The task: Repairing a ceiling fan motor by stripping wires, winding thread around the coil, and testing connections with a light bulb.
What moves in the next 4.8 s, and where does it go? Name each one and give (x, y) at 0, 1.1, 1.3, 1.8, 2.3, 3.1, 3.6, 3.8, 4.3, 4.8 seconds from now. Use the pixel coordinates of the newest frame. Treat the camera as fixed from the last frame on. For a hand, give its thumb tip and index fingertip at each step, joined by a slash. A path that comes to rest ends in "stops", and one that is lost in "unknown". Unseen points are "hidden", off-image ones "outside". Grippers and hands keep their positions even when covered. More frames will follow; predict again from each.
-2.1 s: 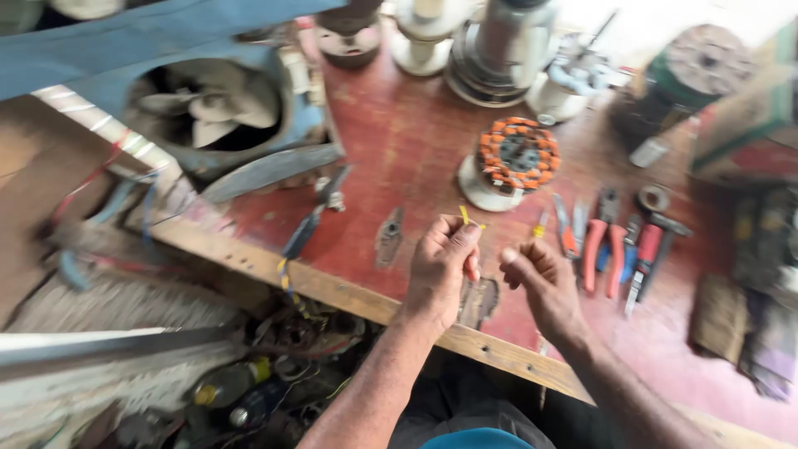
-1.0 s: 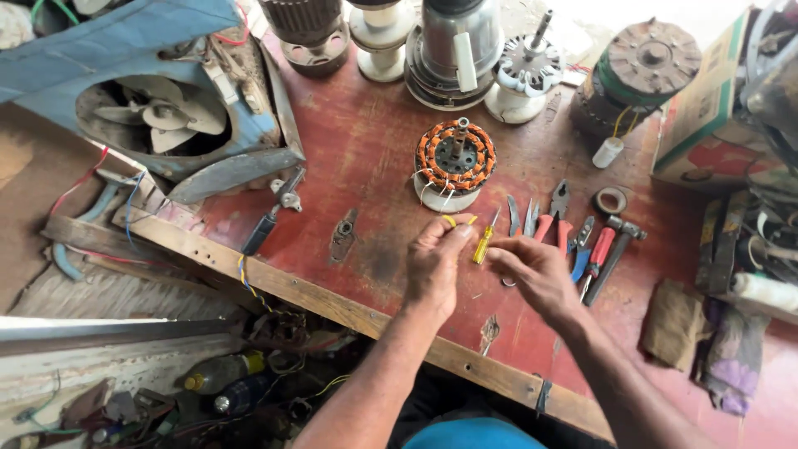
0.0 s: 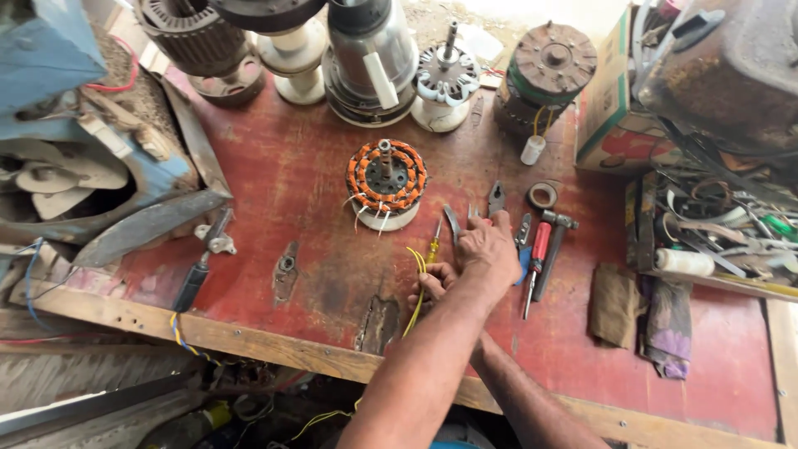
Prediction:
yellow twin wire: (421, 268) (343, 244) (337, 249) (336, 260) (342, 254) (328, 258) (341, 273) (343, 280) (339, 297) (341, 298)
red-handled pliers: (496, 210) (304, 290) (306, 289) (307, 287) (306, 276) (302, 288) (301, 284) (307, 292) (317, 299) (329, 300)
left hand: (511, 262)/(491, 218) (313, 335)/(326, 318) (310, 338)/(324, 318) (312, 328)/(318, 322) (304, 318)/(291, 281) (301, 331)/(306, 318) (298, 332)/(301, 324) (302, 344)/(305, 330) (314, 348)/(317, 322) (328, 350)/(328, 333)
right hand: (419, 274)/(421, 274) (337, 248)/(339, 245) (325, 251)/(327, 249) (318, 257)/(318, 253) (317, 268)/(325, 256) (337, 252)/(339, 262) (341, 255)/(339, 271) (337, 260)/(339, 266) (335, 272)/(338, 269) (342, 272)/(346, 273)

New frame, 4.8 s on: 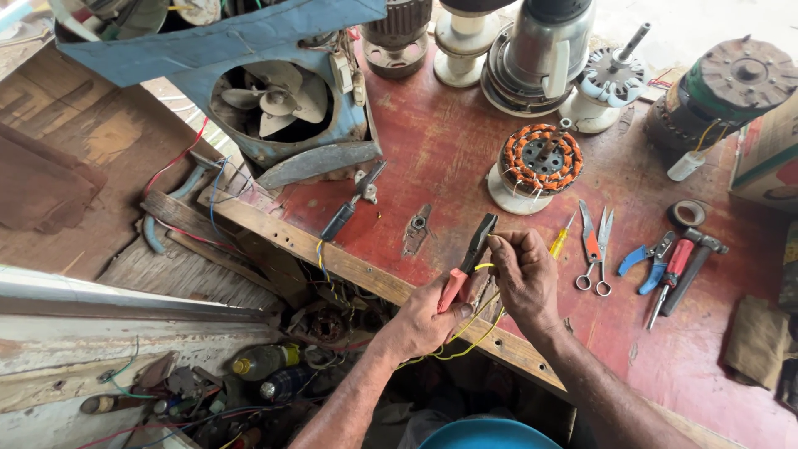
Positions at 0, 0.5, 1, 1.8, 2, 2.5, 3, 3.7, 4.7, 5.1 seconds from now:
yellow twin wire: (486, 266) (499, 267) (554, 272) (565, 307) (422, 382) (542, 230) (516, 235) (512, 246) (532, 258) (503, 342)
red-handled pliers: (465, 267) (478, 269) (435, 233) stops
blue-handled wire stripper: (648, 259) (648, 259) (648, 259) (691, 246) (702, 242) (474, 257) (475, 258) (476, 265) (468, 258) (497, 257)
left hand: (473, 309)/(471, 295) (475, 299)/(480, 263) (527, 258)/(525, 247) (670, 275)/(639, 249) (689, 260)/(686, 248) (487, 271)/(488, 232) (464, 285)/(467, 233) (472, 290)/(471, 245) (484, 273)/(478, 252) (503, 258)/(495, 249)
right hand: (494, 241)/(496, 244) (507, 245)/(508, 250) (556, 278)/(548, 273) (605, 267)/(598, 266) (582, 266)/(576, 266) (541, 234)/(540, 237) (517, 241)/(514, 241) (512, 251)/(509, 255) (504, 261)/(520, 263) (495, 278)/(498, 255)

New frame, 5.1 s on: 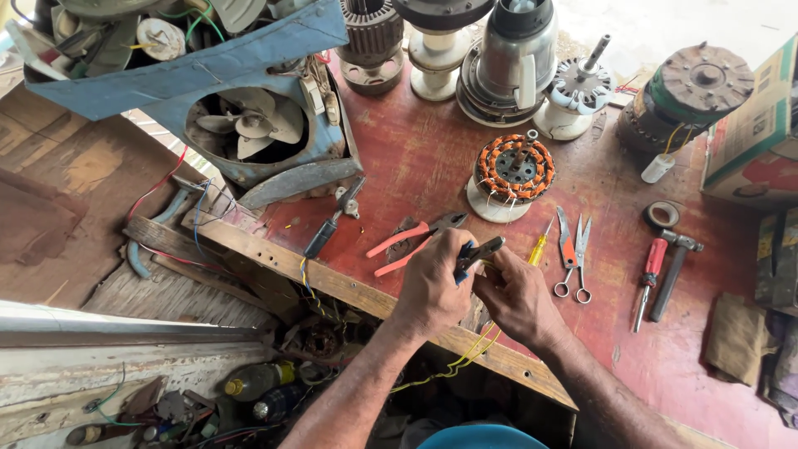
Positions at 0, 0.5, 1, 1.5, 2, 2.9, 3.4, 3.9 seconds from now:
yellow twin wire: (484, 339) (475, 253) (472, 250) (467, 253) (471, 249) (471, 255) (483, 262) (531, 270)
blue-handled wire stripper: (471, 257) (436, 263) (441, 273) (433, 275) (436, 274) (440, 276) (455, 277) (514, 284)
left hand: (477, 258)/(469, 249) (454, 267)/(443, 260) (447, 301)/(441, 257) (446, 300)/(439, 256) (444, 295)/(440, 248) (450, 297)/(450, 272) (448, 290)/(459, 265) (497, 298)/(508, 279)
right hand: (473, 278)/(476, 255) (481, 255)/(480, 258) (482, 257)/(476, 252) (477, 262)/(473, 257) (484, 255)/(478, 249) (484, 260)/(477, 258) (475, 274)/(495, 273) (523, 280)/(536, 283)

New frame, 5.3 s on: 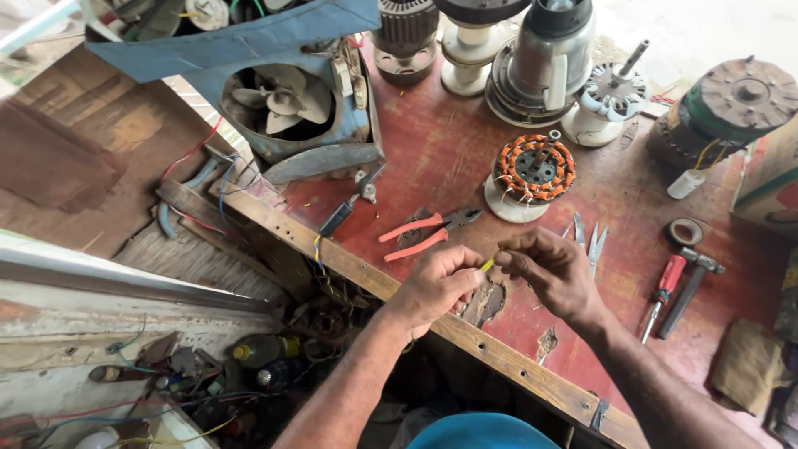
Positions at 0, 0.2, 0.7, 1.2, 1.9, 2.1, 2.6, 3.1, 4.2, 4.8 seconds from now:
yellow twin wire: (486, 266) (490, 264) (488, 270) (464, 247) (461, 248) (459, 256) (471, 255) (467, 259) (476, 269) (483, 271)
left hand: (482, 273)/(486, 271) (487, 273)/(485, 279) (482, 277)/(481, 276) (473, 264)/(472, 268) (471, 265)/(470, 267) (470, 267)/(467, 265) (479, 270)/(474, 267) (471, 267)/(465, 267) (473, 265)/(475, 272) (477, 271)/(475, 276)
right hand: (510, 257)/(503, 247) (506, 271)/(502, 244) (516, 285)/(500, 267) (502, 263)/(492, 269) (488, 276)/(486, 259) (490, 275)/(492, 269) (491, 269)/(491, 269) (486, 276)/(488, 286) (511, 276)/(495, 262) (503, 281)/(498, 266)

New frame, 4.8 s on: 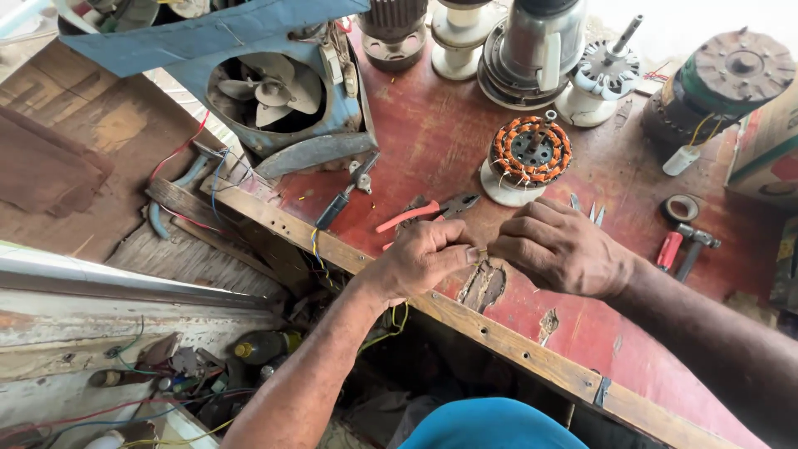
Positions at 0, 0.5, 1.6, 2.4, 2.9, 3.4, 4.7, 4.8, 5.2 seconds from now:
yellow twin wire: (480, 252) (485, 261) (463, 228) (377, 240) (280, 284) (165, 407) (172, 372) (195, 343) (256, 288)
left hand: (474, 253)/(472, 258) (479, 260)/(468, 264) (458, 218)/(459, 214) (374, 251)/(377, 244) (270, 331)/(226, 318) outside outside (122, 439)/(109, 441) (274, 315)/(259, 305)
right hand: (501, 261)/(495, 246) (504, 269)/(502, 255) (465, 250)/(457, 256) (394, 267)/(398, 277) (290, 302)/(294, 290) (183, 411)/(191, 388) (184, 381)/(194, 367) (209, 355)/(216, 347) (269, 301)/(273, 303)

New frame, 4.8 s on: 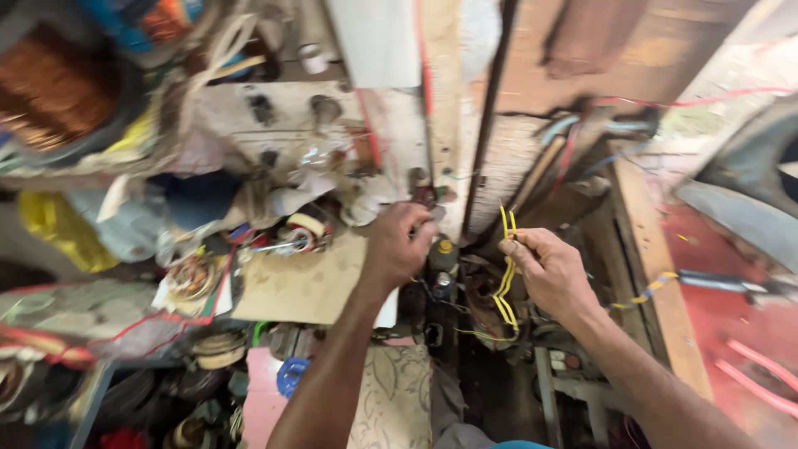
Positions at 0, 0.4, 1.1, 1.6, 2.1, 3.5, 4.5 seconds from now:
yellow twin wire: (509, 231) (600, 258) (723, 357) (776, 421) (707, 350) (518, 243) (500, 234)
left hand: (434, 226)/(428, 218) (590, 289)/(594, 272) (681, 352)/(698, 349) (740, 408)/(755, 408) (689, 370)/(693, 366) (327, 169)/(328, 161) (344, 148)/(337, 148)
right hand: (507, 247)/(510, 247) (592, 275)/(581, 276) (748, 414)/(749, 398) outside (731, 384)/(716, 366) (519, 254)/(513, 254) (499, 244)/(495, 247)

